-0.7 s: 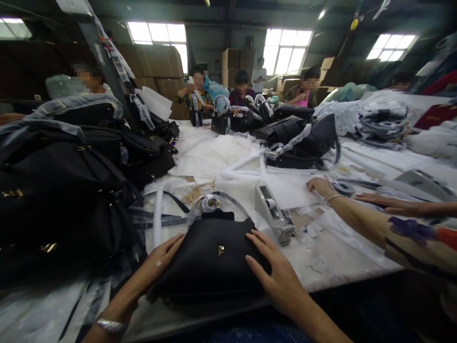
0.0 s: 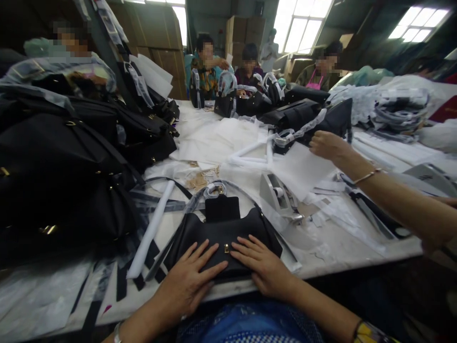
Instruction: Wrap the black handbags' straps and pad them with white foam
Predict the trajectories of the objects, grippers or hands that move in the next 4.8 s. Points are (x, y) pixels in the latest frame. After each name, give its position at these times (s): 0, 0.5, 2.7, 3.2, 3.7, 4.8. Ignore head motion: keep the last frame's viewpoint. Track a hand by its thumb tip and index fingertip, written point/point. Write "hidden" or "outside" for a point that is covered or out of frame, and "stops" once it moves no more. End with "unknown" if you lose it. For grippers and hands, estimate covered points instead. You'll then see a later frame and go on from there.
thin white foam sheet: hidden hidden (195, 231) (213, 241) (216, 237) (220, 237)
right hand: (252, 272)/(230, 255) (229, 224)/(223, 220) (231, 243)/(212, 223) (230, 275)/(217, 245) (230, 277)/(219, 247) (238, 266)/(227, 252)

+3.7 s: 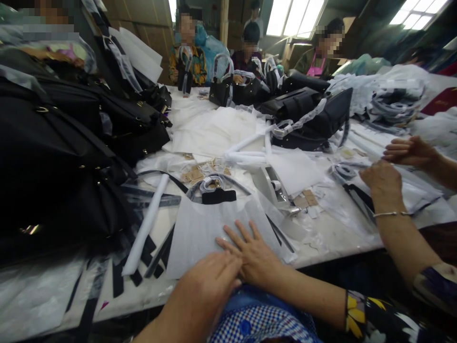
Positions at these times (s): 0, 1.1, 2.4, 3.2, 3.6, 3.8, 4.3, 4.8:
thin white foam sheet: (214, 233) (218, 232) (218, 209) (220, 218) (221, 228) (216, 240) stops
left hand: (229, 281)/(235, 267) (213, 254)/(224, 240) (210, 215)/(210, 211) (215, 216)/(220, 216) (221, 253)/(227, 229) (220, 250)/(227, 230) (221, 254)/(222, 234) (216, 264)/(231, 256)
right hand: (228, 270)/(217, 241) (237, 259)/(225, 245) (235, 212)/(232, 208) (235, 212)/(227, 210) (229, 205)/(226, 202) (218, 194)/(219, 183) (234, 237)/(219, 237) (227, 246)/(219, 241)

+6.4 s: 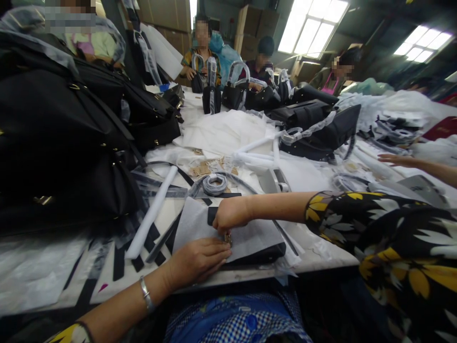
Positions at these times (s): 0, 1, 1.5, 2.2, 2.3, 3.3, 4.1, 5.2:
left hand: (222, 262)/(235, 254) (222, 260)/(235, 253) (219, 261)/(231, 256) (216, 258)/(225, 256) (216, 257)/(226, 255) (217, 259)/(233, 252) (218, 253)/(236, 243) (232, 265)/(239, 242)
right hand: (227, 231)/(231, 233) (225, 233)/(227, 233) (229, 238)/(228, 237) (231, 233)/(225, 236) (231, 234)/(223, 236) (238, 258)/(233, 261) (219, 326)/(214, 331) (301, 280)/(290, 269)

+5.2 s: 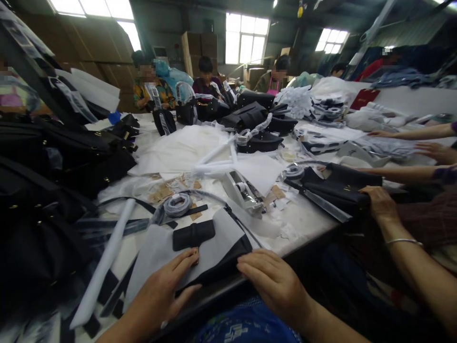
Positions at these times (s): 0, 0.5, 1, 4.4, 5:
white rectangular foam pad: hidden hidden hidden (253, 244) (182, 253)
left hand: (196, 285)/(200, 257) (188, 266)/(205, 250) (195, 297)/(197, 247) (190, 281)/(210, 268) (190, 287)/(207, 270)
right hand: (252, 274)/(237, 268) (230, 253)/(226, 254) (211, 277)/(198, 267) (262, 263)/(248, 243) (198, 269)/(185, 258)

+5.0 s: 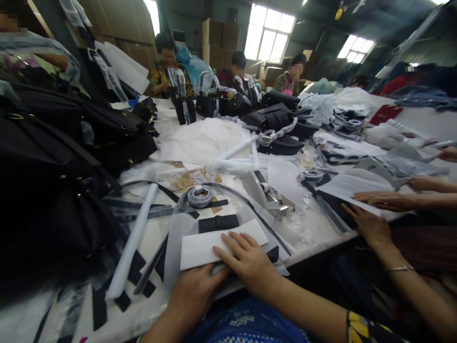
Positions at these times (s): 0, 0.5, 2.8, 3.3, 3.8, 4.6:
white rectangular foam pad: (221, 244) (226, 248) (231, 241) (242, 246) (224, 245) (219, 241)
thin white foam sheet: hidden hidden (219, 141) (224, 277) (230, 272) (215, 278)
left hand: (215, 277)/(232, 263) (216, 287)/(223, 274) unknown
right hand: (226, 261)/(215, 249) (226, 269)/(218, 251) (261, 164)/(250, 145) (245, 277)/(236, 271) (257, 276)/(245, 270) (259, 287)/(254, 286)

